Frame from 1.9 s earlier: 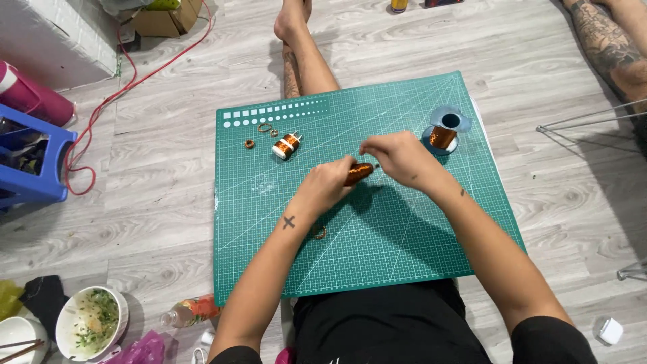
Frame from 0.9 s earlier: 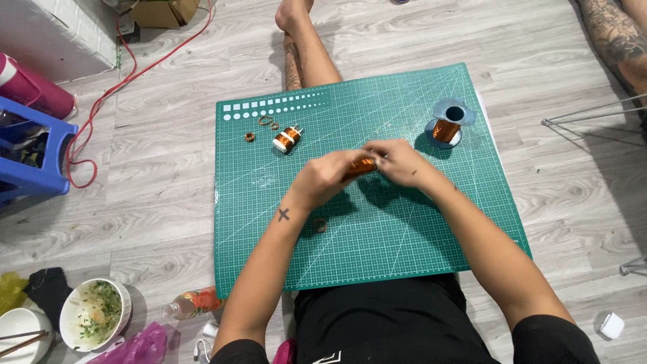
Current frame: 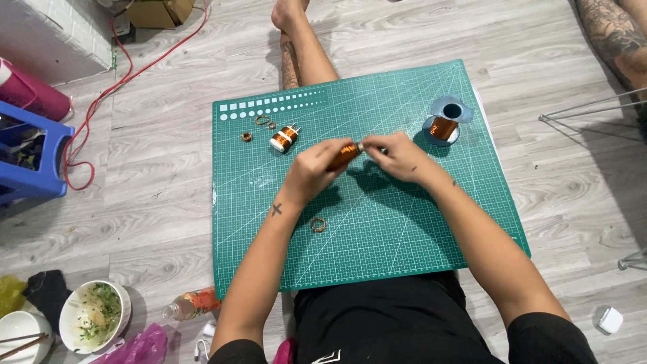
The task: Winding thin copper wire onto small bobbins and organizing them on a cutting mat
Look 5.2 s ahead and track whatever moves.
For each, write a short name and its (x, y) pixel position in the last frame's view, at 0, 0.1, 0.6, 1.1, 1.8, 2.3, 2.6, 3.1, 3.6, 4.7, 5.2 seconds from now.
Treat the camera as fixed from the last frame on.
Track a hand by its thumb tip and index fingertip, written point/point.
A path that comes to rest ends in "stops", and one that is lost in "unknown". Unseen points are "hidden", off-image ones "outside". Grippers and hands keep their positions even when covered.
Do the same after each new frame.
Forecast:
tapered bobbin wound with copper wire: (343, 156) (334, 145) (360, 169) (337, 148) (338, 150) (359, 173) (340, 158) (327, 142) (288, 125) (162, 128) (276, 128)
blue spool of copper wire: (445, 121) (445, 121) (445, 121) (445, 121) (445, 121) (445, 121) (445, 121) (445, 121) (423, 122) (420, 161) (425, 149)
left hand: (348, 162)/(352, 138) (345, 152)/(341, 125) (351, 176)/(359, 152) (334, 153)/(334, 132) (338, 159)/(338, 137) (353, 183)/(352, 161) (350, 169)/(348, 142) (344, 153)/(332, 128) (307, 127)/(301, 115) (178, 121)/(170, 118) (301, 135)/(276, 113)
right hand: (368, 148)/(358, 150) (363, 163)/(355, 162) (371, 136)/(364, 135) (357, 173)/(351, 174) (362, 168)/(355, 166) (365, 146)/(361, 149) (365, 161)/(358, 160) (376, 144)/(364, 126) (406, 126)/(418, 95) (412, 181)/(397, 131) (415, 120)/(428, 80)

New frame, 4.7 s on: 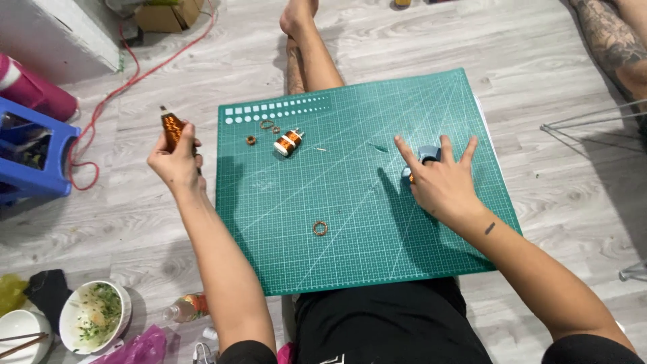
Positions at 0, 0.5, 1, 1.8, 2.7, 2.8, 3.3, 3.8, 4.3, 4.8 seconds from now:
tapered bobbin wound with copper wire: (174, 131) (284, 133) (335, 148) (329, 146) (353, 172) (344, 165) (352, 174) (335, 162) (347, 171) (343, 170)
blue spool of copper wire: (425, 168) (431, 156) (440, 140) stops
left hand: (189, 125)/(181, 123) (308, 141)/(284, 119) (348, 160)/(338, 136) (344, 157)/(331, 135) (351, 181)/(355, 158) (346, 171)/(343, 152) (343, 179)/(346, 163) (330, 170)/(328, 154) (341, 178)/(339, 162) (335, 176)/(342, 160)
right hand: (416, 188)/(402, 139) (420, 129)/(433, 90) (357, 161)/(352, 173) (362, 157)/(347, 155) (367, 149)/(357, 148) (364, 160)/(355, 153) (363, 147)/(355, 146) (351, 174)/(349, 177) (366, 167)/(352, 165) (351, 168)/(347, 163)

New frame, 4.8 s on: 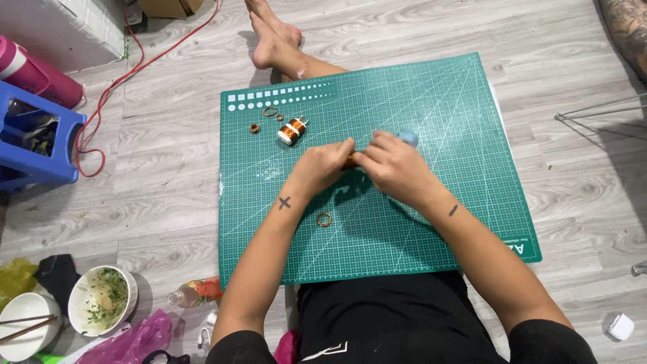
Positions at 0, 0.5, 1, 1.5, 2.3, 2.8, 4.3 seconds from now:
tapered bobbin wound with copper wire: (350, 161) (361, 168) (335, 149) (292, 114) (133, 128) (306, 129) (369, 176)
blue spool of copper wire: (406, 142) (406, 142) (390, 151) (380, 164) (452, 136) (461, 120) (461, 120)
left hand: (342, 167)/(349, 150) (352, 165)/(361, 157) (354, 155)/(343, 133) (315, 121)/(295, 102) (151, 114)/(143, 116) (331, 134)/(314, 117) (358, 183)/(363, 161)
right hand: (358, 158)/(354, 153) (372, 145)/(365, 139) (379, 148)/(382, 135) (362, 178)/(360, 126) (424, 135)/(445, 79) (356, 149)/(351, 95) (379, 135)/(372, 132)

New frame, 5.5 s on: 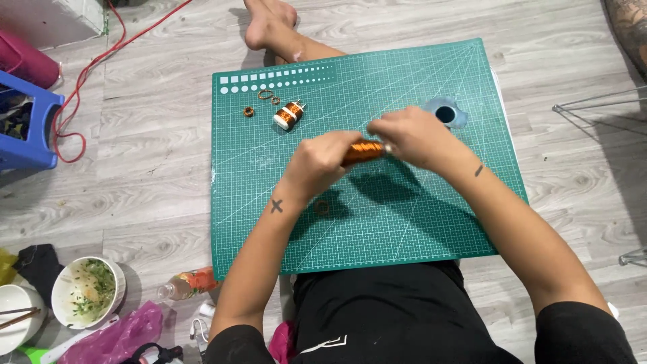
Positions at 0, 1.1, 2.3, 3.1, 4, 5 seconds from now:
tapered bobbin wound with copper wire: (362, 153) (326, 126) (31, 93) (330, 113) (343, 143) (368, 166)
blue spool of copper wire: (442, 116) (381, 130) (461, 100) (460, 88) stops
left hand: (359, 150)/(359, 133) (344, 132)/(331, 109) (61, 83)/(52, 94) (348, 131)/(337, 105) (343, 159)/(336, 129) (356, 165)/(353, 157)
right hand: (382, 129)/(371, 128) (368, 121)/(367, 114) (439, 111)/(453, 44) (364, 126)/(344, 112) (371, 173)/(354, 171) (381, 121)/(376, 125)

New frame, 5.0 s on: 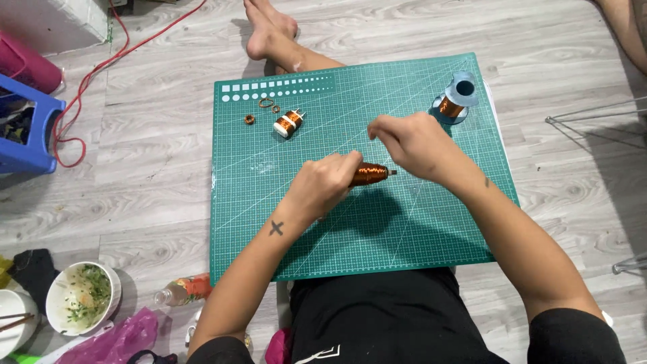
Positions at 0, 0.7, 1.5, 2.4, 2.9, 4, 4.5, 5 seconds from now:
tapered bobbin wound with copper wire: (367, 174) (367, 180) (348, 161) (261, 103) (139, 86) (332, 124) (349, 144) (345, 137)
blue spool of copper wire: (456, 99) (456, 99) (456, 99) (406, 144) (448, 139) (457, 118) stops
left hand: (356, 173)/(352, 165) (357, 171)/(353, 169) (352, 171)/(351, 144) (281, 114)/(273, 106) (161, 87)/(154, 90) (354, 138)/(345, 130) (346, 161)/(345, 135) (339, 141)/(335, 128)
right hand: (380, 131)/(375, 134) (377, 144)/(367, 146) (373, 169)/(369, 176) (390, 161)/(386, 107) (423, 154)/(440, 87) (367, 144)/(353, 132) (364, 151)/(354, 149) (367, 167)/(359, 168)

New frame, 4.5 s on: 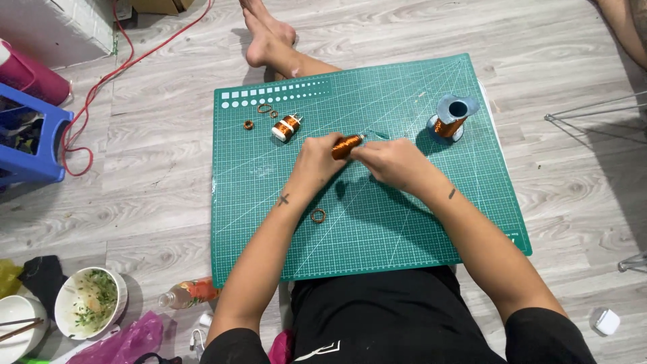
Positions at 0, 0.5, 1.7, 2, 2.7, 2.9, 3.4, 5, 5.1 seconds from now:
tapered bobbin wound with copper wire: (346, 148) (341, 141) (345, 143) (350, 158) (346, 150) (356, 164) (350, 156) hidden hidden
left hand: (344, 164)/(342, 139) (336, 145)/(331, 133) (344, 145)/(342, 133) (340, 159)/(349, 145) (339, 161)/(344, 140) (352, 179)/(353, 155) (367, 167)/(362, 143) unknown
right hand: (360, 154)/(351, 152) (364, 170)/(356, 171) (370, 161)/(368, 157) (368, 147)/(359, 153) (361, 144)/(359, 143) (368, 140)/(365, 141) (386, 129)/(387, 127) (420, 119)/(443, 73) (417, 115)/(432, 67)

